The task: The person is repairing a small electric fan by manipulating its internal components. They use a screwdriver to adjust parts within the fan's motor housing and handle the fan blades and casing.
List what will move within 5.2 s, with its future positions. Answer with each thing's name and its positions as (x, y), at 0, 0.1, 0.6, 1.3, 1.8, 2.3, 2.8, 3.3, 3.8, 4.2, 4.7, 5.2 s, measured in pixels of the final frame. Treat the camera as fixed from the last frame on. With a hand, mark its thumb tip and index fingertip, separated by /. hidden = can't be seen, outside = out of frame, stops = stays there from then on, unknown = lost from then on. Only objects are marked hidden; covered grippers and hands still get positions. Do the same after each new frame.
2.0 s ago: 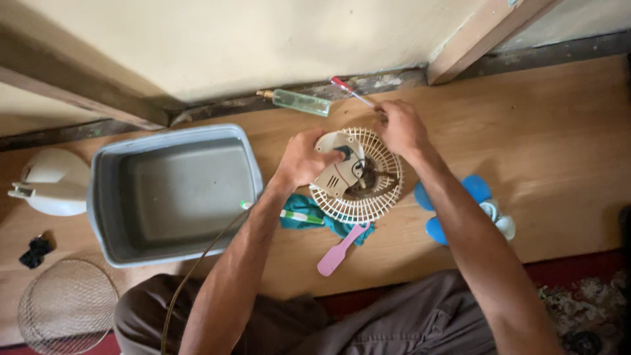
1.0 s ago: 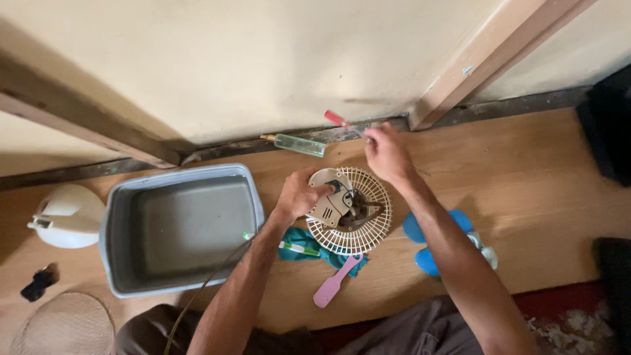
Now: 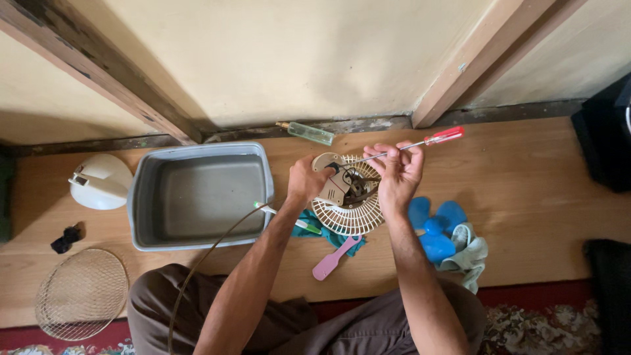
red-handled screwdriver: (409, 146) (409, 147) (406, 152) (406, 154) (402, 152) (416, 152) (419, 153) (426, 154) (387, 175) (370, 182) (374, 150) (352, 170)
right hand: (393, 150)/(398, 146) (393, 151)/(399, 145) (389, 154)/(394, 151) (377, 154)/(382, 156) (368, 156)/(366, 150) (378, 153)/(384, 146) (397, 156)/(450, 131) (417, 150)/(439, 131) (393, 168)/(402, 175) (382, 192)/(383, 190) (359, 169)/(361, 169) (342, 182)/(344, 175)

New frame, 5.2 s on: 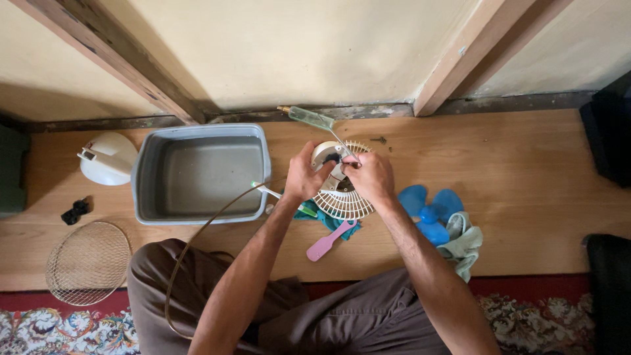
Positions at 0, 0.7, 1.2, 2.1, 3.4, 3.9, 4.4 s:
red-handled screwdriver: (352, 155) (361, 151) (362, 147) (370, 150) (390, 179) (398, 178) (400, 178)
left hand: (333, 164)/(326, 147) (336, 166)/(330, 147) (338, 168)/(330, 148) (342, 169)/(342, 152) (338, 154)/(331, 149) stops
right hand: (342, 166)/(344, 160) (344, 162)/(348, 155) (348, 160)/(350, 156) (354, 163)/(354, 154) (382, 176)/(383, 169) stops

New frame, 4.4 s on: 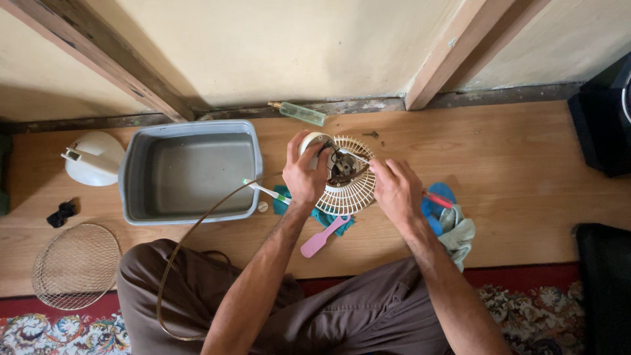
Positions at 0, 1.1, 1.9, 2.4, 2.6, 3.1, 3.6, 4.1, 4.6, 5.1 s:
red-handled screwdriver: (392, 174) (376, 173) (370, 172) (392, 186) (394, 183) (392, 184) (369, 177) (365, 178) (366, 174) (380, 184)
right hand: (375, 169)/(373, 163) (364, 169)/(364, 163) (363, 174)/(355, 163) (368, 174)/(369, 161) (369, 173)/(370, 169) (370, 173)/(370, 170) (364, 175)/(365, 172) (359, 173)/(357, 167) (362, 172)/(361, 162) (358, 168)/(356, 163)

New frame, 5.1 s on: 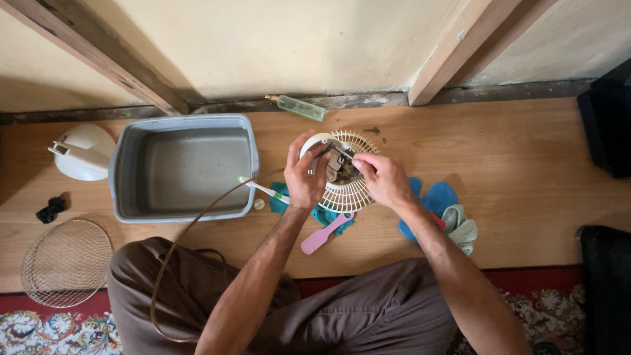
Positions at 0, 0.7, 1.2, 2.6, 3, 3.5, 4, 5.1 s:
red-handled screwdriver: (380, 180) (363, 172) (409, 200) (341, 158) (341, 157) (434, 226) (437, 236) hidden
left hand: (328, 155)/(325, 144) (329, 157)/(326, 145) (331, 159)/(328, 147) (331, 157)/(325, 146) (332, 157)/(326, 146) (340, 163)/(331, 142) (339, 161)/(340, 137) (336, 158)/(346, 138)
right hand: (357, 164)/(356, 158) (352, 167)/(353, 157) (356, 165)/(352, 158) (343, 160)/(343, 159) (348, 160)/(345, 167) (353, 164)/(349, 149) (355, 164)/(351, 150) (355, 156)/(353, 142)

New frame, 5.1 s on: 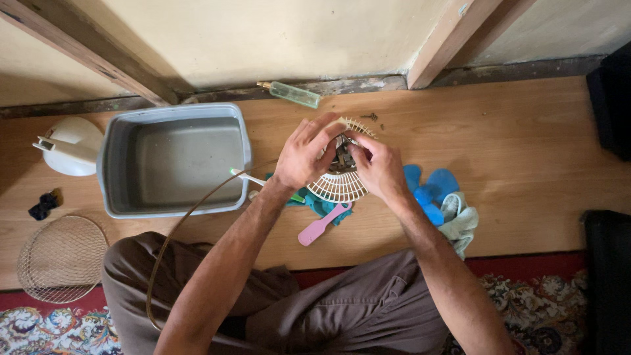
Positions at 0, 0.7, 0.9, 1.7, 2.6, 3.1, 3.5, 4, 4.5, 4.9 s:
red-handled screwdriver: hidden (414, 207) (414, 207) (435, 227) (419, 194) (423, 200) (426, 205) (429, 205) (423, 200) (422, 198)
left hand: (330, 146)/(340, 125) (334, 138)/(319, 120) (334, 138)/(317, 120) (335, 138)/(324, 121) (340, 131)/(326, 119) (343, 135)/(333, 120) (338, 128)/(324, 115) stops
right hand: (350, 144)/(348, 129) (353, 148)/(351, 141) (351, 147)/(350, 141) (352, 144)/(346, 138) (359, 148)/(357, 135) (355, 137)/(355, 131) (352, 141)/(351, 131) (353, 133)/(356, 128) stops

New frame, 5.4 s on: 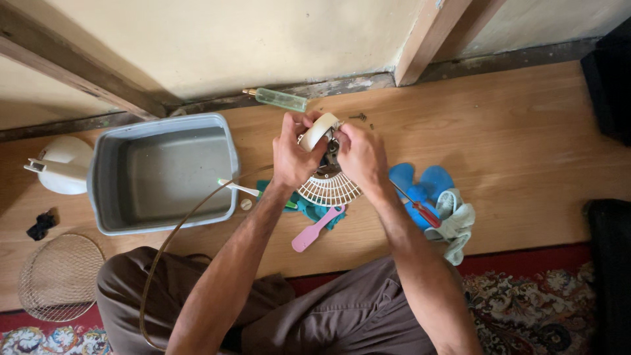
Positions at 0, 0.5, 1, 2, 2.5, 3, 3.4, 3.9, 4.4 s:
red-handled screwdriver: (408, 199) (416, 202) (416, 180) (415, 189) (411, 196) (416, 203) (420, 209) (425, 217) hidden
left hand: (324, 137)/(307, 121) (326, 134)/(308, 116) (330, 134)/(313, 118) (320, 141)/(321, 112) (323, 139)/(323, 113) (321, 144)/(319, 121) (319, 144)/(317, 119) (316, 143)/(311, 121) (317, 146)/(313, 124)
right hand: (338, 132)/(339, 134) (341, 134)/(343, 127) (348, 139)/(344, 132) (345, 136)/(348, 138) (347, 147)/(345, 137) (343, 135)/(343, 133) stops

